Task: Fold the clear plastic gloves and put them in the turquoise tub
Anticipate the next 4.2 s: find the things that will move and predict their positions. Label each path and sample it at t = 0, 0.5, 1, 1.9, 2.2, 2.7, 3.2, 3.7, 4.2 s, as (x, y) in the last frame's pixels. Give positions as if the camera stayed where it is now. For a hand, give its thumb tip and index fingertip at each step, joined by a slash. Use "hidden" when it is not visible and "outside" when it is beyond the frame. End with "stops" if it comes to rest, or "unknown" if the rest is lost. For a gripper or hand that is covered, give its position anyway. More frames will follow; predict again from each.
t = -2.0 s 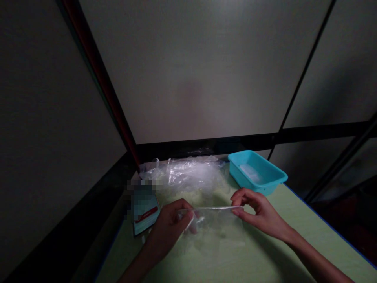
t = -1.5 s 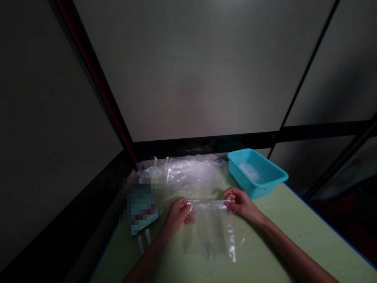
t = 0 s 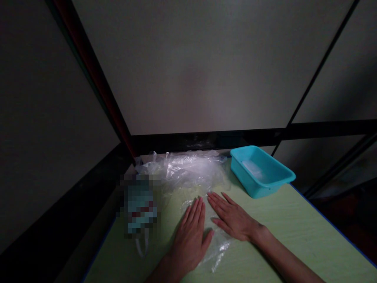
clear plastic glove: (212, 230) (211, 242) (215, 241) (216, 241) (215, 240) (213, 236) (211, 229) (209, 215) (210, 214)
left hand: (210, 231)/(207, 205) (191, 220)/(196, 213) (196, 223)/(198, 219) (196, 222)/(198, 218) (196, 223)/(198, 218) (196, 225)/(198, 220) (196, 225)/(198, 220) (187, 217)/(186, 212) (187, 216)/(185, 208)
right hand: (214, 222)/(207, 199) (227, 238)/(224, 210) (245, 261)/(244, 265) (253, 265)/(245, 264) (251, 262)/(240, 256) (251, 260)/(239, 253) (236, 236)/(227, 232) (229, 215)/(228, 206) (232, 210)/(231, 200)

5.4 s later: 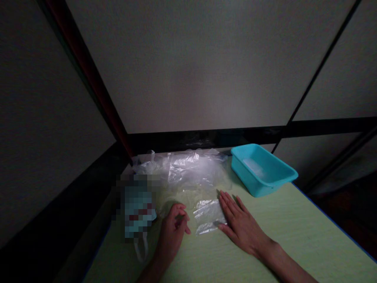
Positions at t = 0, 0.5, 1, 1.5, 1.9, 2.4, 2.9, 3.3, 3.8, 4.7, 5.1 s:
clear plastic glove: (212, 216) (214, 213) (210, 212) (216, 212) (219, 213) (218, 215) (218, 235) (215, 234) (215, 231) (212, 218) (211, 215)
left hand: (188, 215)/(187, 211) (186, 215)/(187, 213) (243, 225)/(231, 197) (223, 226)/(210, 200) (216, 228)/(211, 199) (201, 235)/(205, 206) (190, 234)/(200, 215) (204, 250)/(215, 250) (203, 254)/(214, 247) (200, 227)/(198, 208) (200, 228)/(193, 202)
right hand: (219, 226)/(218, 197) (219, 224)/(221, 197) (228, 220)/(219, 199) (222, 219)/(222, 198) (239, 199)/(231, 185) (239, 199)/(230, 188) (237, 239)/(232, 238) (234, 249)/(243, 256) (237, 246)/(229, 249) (218, 215)/(219, 203) (218, 209)/(218, 198)

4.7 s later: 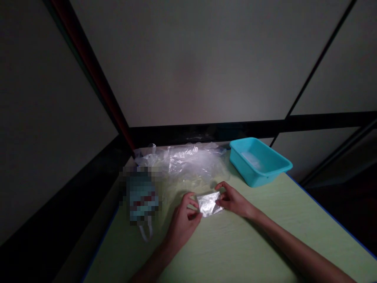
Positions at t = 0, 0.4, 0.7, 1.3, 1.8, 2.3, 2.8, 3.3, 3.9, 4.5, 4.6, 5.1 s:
clear plastic glove: (210, 204) (208, 202) (208, 202) (205, 203) (208, 204) (208, 206) (209, 206) (206, 203) (208, 201) (211, 210) (211, 210) (219, 193)
left hand: (199, 212)/(197, 196) (199, 213)/(192, 190) (199, 212)/(193, 191) (197, 204)/(195, 191) (214, 228)/(210, 199) (215, 229)/(210, 200) (214, 229)/(210, 201) (201, 220)/(201, 193) (201, 222)/(202, 196) (205, 213)/(205, 213) (205, 213)/(205, 212) (204, 213)/(208, 215)
right hand: (215, 201)/(216, 191) (215, 197)/(215, 187) (219, 192)/(217, 183) (204, 224)/(204, 195) (212, 213)/(204, 193) (210, 215)/(203, 196) (210, 215)/(203, 195) (211, 217)/(206, 192) (218, 209)/(214, 210) (214, 209)/(215, 197) (214, 209)/(215, 196) (224, 197)/(225, 192)

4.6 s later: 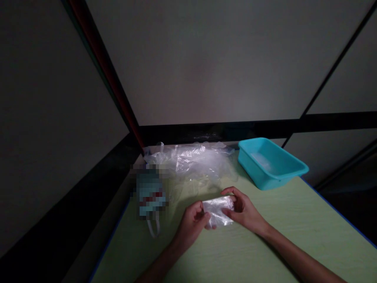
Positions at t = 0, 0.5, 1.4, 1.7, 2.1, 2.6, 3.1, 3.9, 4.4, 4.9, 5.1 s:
clear plastic glove: (219, 211) (227, 194) (219, 217) (221, 223) (223, 228) (222, 220) (226, 211) (273, 149) (271, 162) (266, 173) (265, 176)
turquoise plastic tub: (272, 163) (272, 163) (272, 163) (272, 163) (272, 163) (272, 163) (272, 163) (271, 161) (282, 166) (290, 179) (291, 182)
left hand: (212, 214)/(213, 213) (212, 214)/(215, 216) (209, 212)/(218, 209) (212, 213)/(221, 210) (212, 212)/(225, 215) (209, 207)/(225, 212) (211, 202)/(222, 207) (252, 157)/(252, 157) (258, 170)/(257, 165) (255, 179)/(256, 172) (255, 181)/(256, 174)
right hand: (222, 210)/(222, 197) (232, 199)/(233, 193) (223, 201)/(221, 201) (222, 212)/(221, 195) (223, 217)/(217, 208) (223, 209)/(218, 205) (230, 206)/(223, 197) (282, 146)/(273, 141) (283, 157)/(270, 151) (276, 174)/(264, 173) (271, 173)/(260, 171)

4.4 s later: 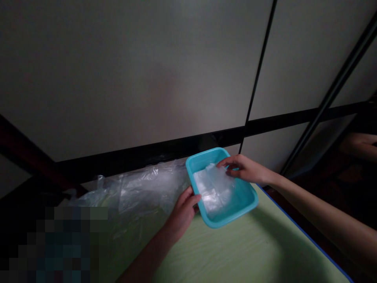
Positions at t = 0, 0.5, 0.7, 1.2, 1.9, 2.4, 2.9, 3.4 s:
clear plastic glove: (218, 180) (210, 197) (210, 201) (202, 195) (201, 197) (204, 196) (206, 197) (209, 200)
turquoise plastic tub: (221, 188) (223, 207) (224, 212) (216, 209) (214, 209) (218, 214) (221, 216) (224, 217)
left hand: (203, 195)/(205, 188) (195, 212)/(200, 199) (195, 215)/(200, 202) (192, 213)/(195, 202) (191, 212)/(196, 200) (195, 218)/(198, 205) (196, 221)/(201, 207) (198, 223)/(204, 208)
right hand: (228, 173)/(216, 168) (220, 197)/(207, 199) (216, 195)/(204, 197) (210, 184)/(204, 181) (208, 205)/(205, 192) (207, 212)/(207, 202) (201, 205)/(202, 198) (200, 206)/(201, 199)

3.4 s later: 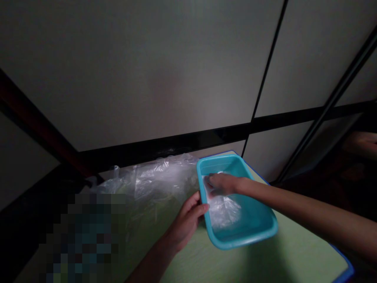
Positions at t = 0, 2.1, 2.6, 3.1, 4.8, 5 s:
clear plastic glove: (217, 190) (219, 173) stops
turquoise plastic tub: (236, 200) (227, 174) stops
clear plastic glove: hidden hidden hidden (164, 206) (150, 248) (148, 250)
left hand: (211, 206)/(215, 194) (206, 170)/(208, 168) (189, 191)/(188, 190) (167, 227)/(165, 226) (144, 218)/(165, 212) (139, 218)/(168, 212)

